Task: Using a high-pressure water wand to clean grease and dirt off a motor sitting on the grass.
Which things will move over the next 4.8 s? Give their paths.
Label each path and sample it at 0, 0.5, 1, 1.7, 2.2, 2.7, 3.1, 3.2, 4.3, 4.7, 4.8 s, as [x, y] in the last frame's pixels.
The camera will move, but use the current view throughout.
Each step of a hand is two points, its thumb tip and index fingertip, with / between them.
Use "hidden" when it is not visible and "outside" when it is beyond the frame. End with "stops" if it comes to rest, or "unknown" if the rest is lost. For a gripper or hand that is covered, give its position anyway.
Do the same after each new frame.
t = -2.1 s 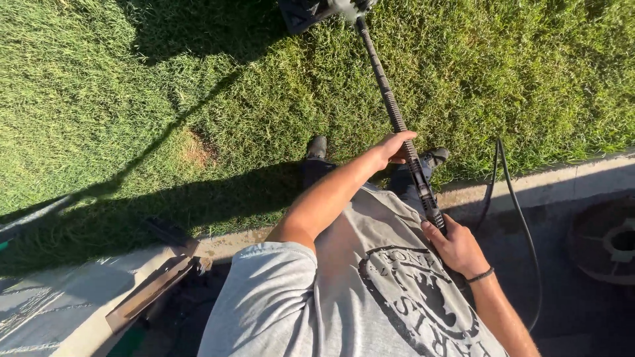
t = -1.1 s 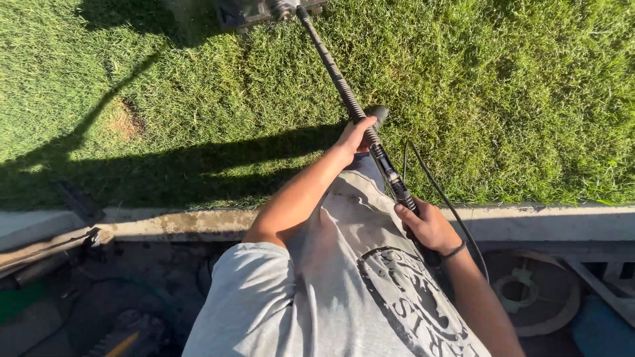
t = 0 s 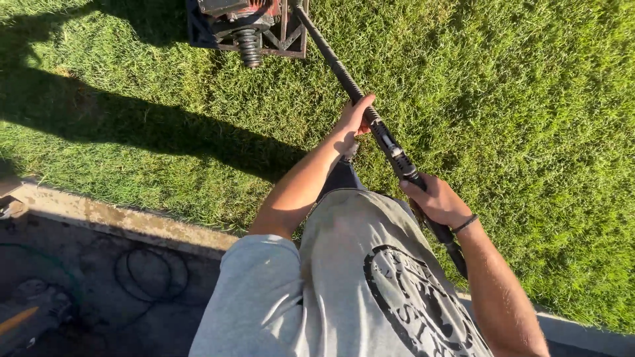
black pressure washer wand: [374, 121] [385, 114] [402, 122] [404, 146] [418, 154] [422, 165] [386, 174] [379, 179] [368, 186] [358, 192] [354, 193]
left hand: [374, 98]/[370, 111] [382, 93]/[375, 96] [396, 102]/[386, 99] [405, 134]/[397, 130] [421, 140]/[413, 136] [438, 158]/[431, 155] [406, 171]/[397, 163] [400, 177]/[394, 171] [391, 183]/[381, 175] [381, 188]/[372, 180] [378, 190]/[370, 182]
right hand: [400, 185]/[410, 203] [414, 178]/[428, 177] [441, 187]/[457, 181] [450, 223]/[464, 214] [469, 230]/[481, 224] [473, 259]/[486, 257] [431, 269]/[446, 265] [420, 275]/[435, 271] [409, 281]/[424, 278] [406, 284]/[421, 279] [406, 285]/[422, 278]

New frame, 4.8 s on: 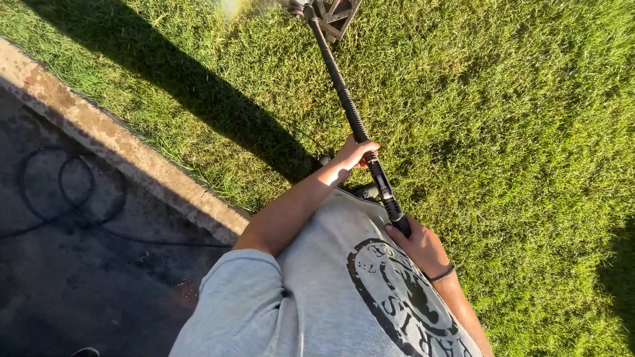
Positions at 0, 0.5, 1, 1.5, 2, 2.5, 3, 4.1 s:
left hand: [378, 146]/[370, 143] [391, 147]/[380, 144] [378, 154]/[372, 156] [377, 148]/[370, 150] [374, 152]/[368, 155] [369, 152]/[363, 155] [367, 152]/[361, 155] [379, 142]/[369, 139]
right hand: [382, 229]/[396, 233] [386, 228]/[397, 235] [380, 228]/[389, 234] stops

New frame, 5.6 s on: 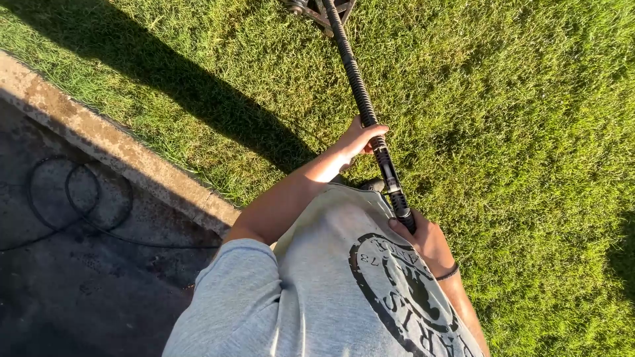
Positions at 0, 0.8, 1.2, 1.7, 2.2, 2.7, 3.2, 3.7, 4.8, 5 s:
black pressure washer wand: [368, 115] [393, 121] [400, 101] [403, 105] [390, 124] [384, 134] [376, 138] [367, 137] [383, 135] [386, 128]
left hand: [389, 128]/[375, 122] [412, 135]/[398, 130] [419, 116]/[407, 113] [420, 119]/[410, 119] [408, 138]/[396, 139] [402, 146]/[389, 147] [393, 150]/[381, 148] [387, 150]/[377, 149] [401, 147]/[388, 145] [404, 140]/[390, 136]
right hand: [388, 226]/[399, 226] [403, 228]/[412, 237] [415, 210]/[424, 220] [421, 206]/[433, 220] [411, 224]/[419, 226] [407, 232]/[412, 228] [402, 235]/[407, 231] stops

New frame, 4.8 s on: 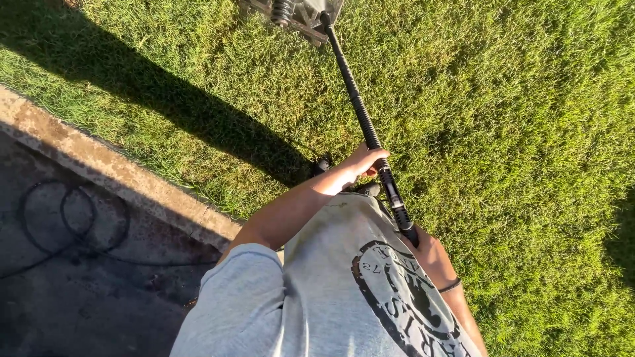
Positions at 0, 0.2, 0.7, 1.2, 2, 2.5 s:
black pressure washer wand: [373, 141] [375, 134] [374, 137] [375, 137] [368, 135] [379, 180]
left hand: [391, 152]/[378, 151] [393, 145]/[380, 141] [390, 149]/[379, 145] [391, 148]/[378, 144] [390, 144]/[372, 138] [392, 180]/[379, 176]
right hand: [398, 240]/[405, 237] [396, 237]/[405, 237] [394, 237]/[405, 240] [392, 236]/[402, 241] [393, 240]/[405, 245] [402, 275]/[413, 280]

